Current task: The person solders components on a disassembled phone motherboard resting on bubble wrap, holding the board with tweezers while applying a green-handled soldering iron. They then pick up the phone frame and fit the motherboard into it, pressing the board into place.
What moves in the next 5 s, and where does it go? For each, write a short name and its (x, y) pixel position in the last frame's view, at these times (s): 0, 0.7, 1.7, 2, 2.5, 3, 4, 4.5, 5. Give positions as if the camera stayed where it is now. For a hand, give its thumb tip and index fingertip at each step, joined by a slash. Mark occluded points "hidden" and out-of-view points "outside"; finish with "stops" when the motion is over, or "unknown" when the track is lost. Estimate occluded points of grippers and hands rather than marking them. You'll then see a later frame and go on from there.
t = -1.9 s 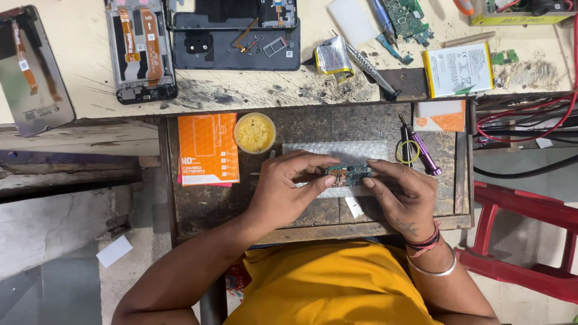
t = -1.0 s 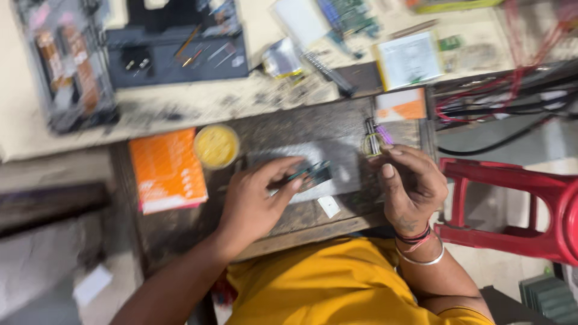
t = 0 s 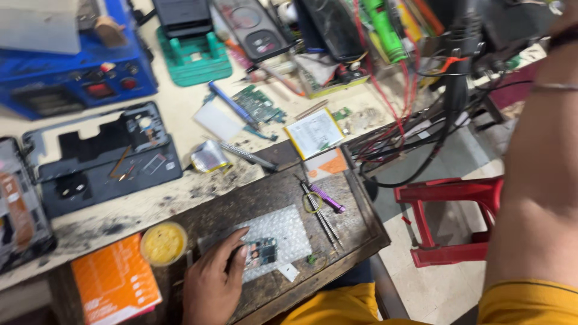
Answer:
green phone motherboard: (259, 253) (250, 235) (314, 178) stops
green-handled soldering iron: hidden (335, 211) (447, 155) (464, 165) (464, 155) (451, 149) (449, 129) (450, 123) (443, 114)
silver tweezers: (190, 259) (190, 259) (190, 259) (237, 255) (205, 272) (197, 213) (221, 190) (215, 190) (279, 210)
bubble wrap sheet: (262, 244) (243, 227) (311, 173) stops
left hand: (246, 248)/(243, 228) (206, 260)/(191, 218) (303, 235)/(284, 228) (299, 266)/(284, 255) (309, 251)/(308, 246) (274, 168)/(267, 167) (293, 136)/(285, 135) (294, 129)/(285, 128) (341, 131)/(345, 125)
right hand: (530, 29)/(533, 31) (347, 217)/(352, 205) (469, 162)/(456, 157) (489, 174)/(474, 167) (487, 164)/(474, 159) (471, 156)/(458, 150) (469, 137)/(459, 131) (469, 128)/(461, 125) (460, 113)/(456, 109)

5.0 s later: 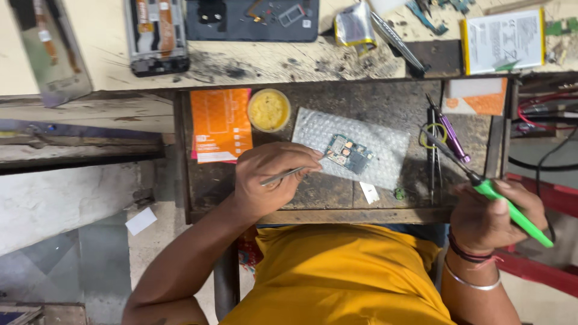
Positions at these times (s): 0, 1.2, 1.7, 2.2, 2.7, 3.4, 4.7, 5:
green-handled soldering iron: (483, 187) (428, 172) (403, 174) (386, 172) (386, 172) (385, 175) (377, 166) (374, 159)
silver tweezers: (292, 172) (304, 139) (297, 142) (290, 144) (291, 148) (290, 151) (282, 142) (278, 136)
left hand: (311, 165)/(311, 164) (323, 139)/(321, 135) (309, 142)/(311, 139) (301, 144)/(304, 140) (304, 147)/(306, 143) (302, 150)/(306, 146) (299, 144)/(299, 138) (295, 138)/(295, 132)
right hand: (502, 201)/(509, 190) (441, 174)/(441, 169) (409, 174)/(412, 172) (389, 172)/(394, 169) (390, 173)/(396, 170) (391, 174)/(397, 172) (382, 166)/(387, 165) (378, 158)/(384, 157)

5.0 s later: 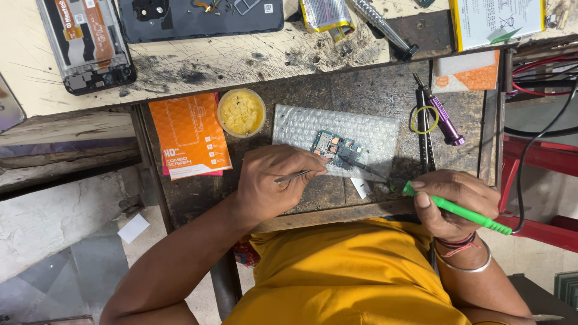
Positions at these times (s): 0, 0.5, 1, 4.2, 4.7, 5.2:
green-handled soldering iron: (411, 189) (434, 170) hidden hidden hidden hidden
silver tweezers: (299, 174) (296, 158) (279, 145) (295, 131) (298, 128) (301, 132)
left hand: (317, 171)/(319, 168) (314, 151)/(316, 151) (303, 142)/(304, 136) (307, 133)/(304, 130) (311, 129)/(307, 128) (316, 132)/(311, 132)
right hand: (416, 190)/(421, 185) (445, 176)/(445, 165) outside unknown

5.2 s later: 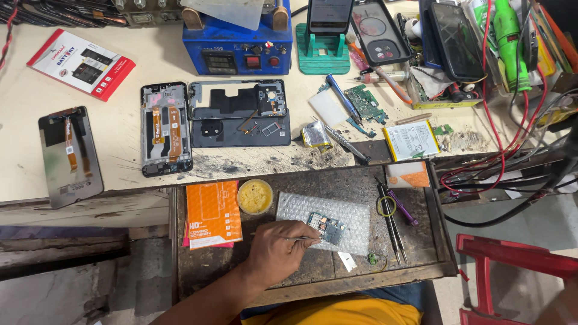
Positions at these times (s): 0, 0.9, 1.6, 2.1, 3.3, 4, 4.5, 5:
green-handled soldering iron: hidden (402, 249) (380, 260) stops
silver tweezers: (303, 238) (303, 246) (295, 248) stops
right hand: outside/(575, 220) (412, 253)/(414, 251) (391, 259)/(393, 257) (392, 260)/(395, 260) stops

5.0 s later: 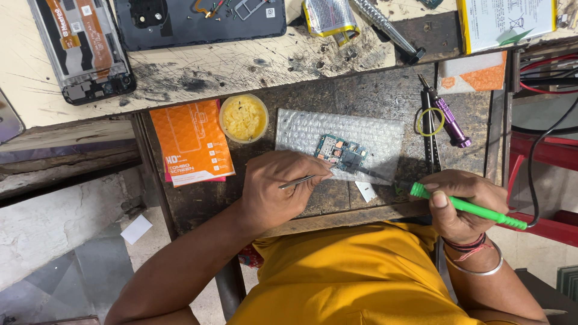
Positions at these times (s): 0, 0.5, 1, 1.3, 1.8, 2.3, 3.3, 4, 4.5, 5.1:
green-handled soldering iron: (419, 190) (418, 190) (416, 190) (416, 190) (416, 187) (413, 187) (411, 184) (412, 182) stops
silver tweezers: (303, 180) (301, 179) (301, 178) (301, 178) (298, 177) (297, 175) (296, 171) (295, 171) (295, 169) (297, 166)
left hand: (324, 172)/(322, 171) (321, 172)/(319, 170) (321, 171)/(319, 169) (321, 171)/(319, 169) (319, 171)/(317, 169) (317, 169)/(315, 167) (316, 165)/(314, 163) stops
right hand: (436, 191)/(438, 191) (435, 190)/(436, 188) (433, 191)/(436, 192) (433, 189)/(436, 191) (432, 186)/(436, 186) (431, 185)/(434, 187) (428, 181)/(429, 182) (430, 182)/(432, 181) (431, 180)/(433, 179) (434, 176)/(435, 176)

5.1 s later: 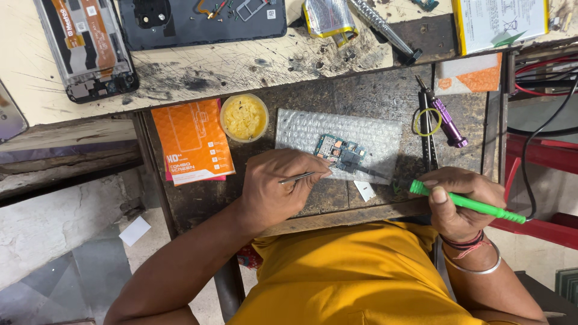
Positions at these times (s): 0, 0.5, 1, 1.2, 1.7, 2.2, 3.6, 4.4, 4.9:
green-handled soldering iron: (417, 187) (428, 178) (429, 184) (432, 188) (433, 200) (431, 199) (431, 205) (436, 204) (438, 209)
silver tweezers: (303, 176) (312, 163) (318, 169) (321, 174) (319, 186) (315, 187) (322, 191) (326, 193) (329, 196)
left hand: (324, 172)/(319, 170) (331, 161)/(326, 160) (332, 169)/(329, 170) (334, 175)/(335, 174) (338, 183)/(335, 183) (337, 184)/(331, 184) (341, 192)/(334, 191) (344, 191)/(339, 192) (348, 194)/(341, 195)
right hand: (437, 186)/(438, 185) (443, 174)/(442, 178) (446, 180)/(441, 182) (448, 184)/(444, 186) (450, 200)/(449, 199) (450, 199)/(449, 198) (448, 204)/(447, 202) (455, 204)/(454, 202) (454, 208)/(454, 206)

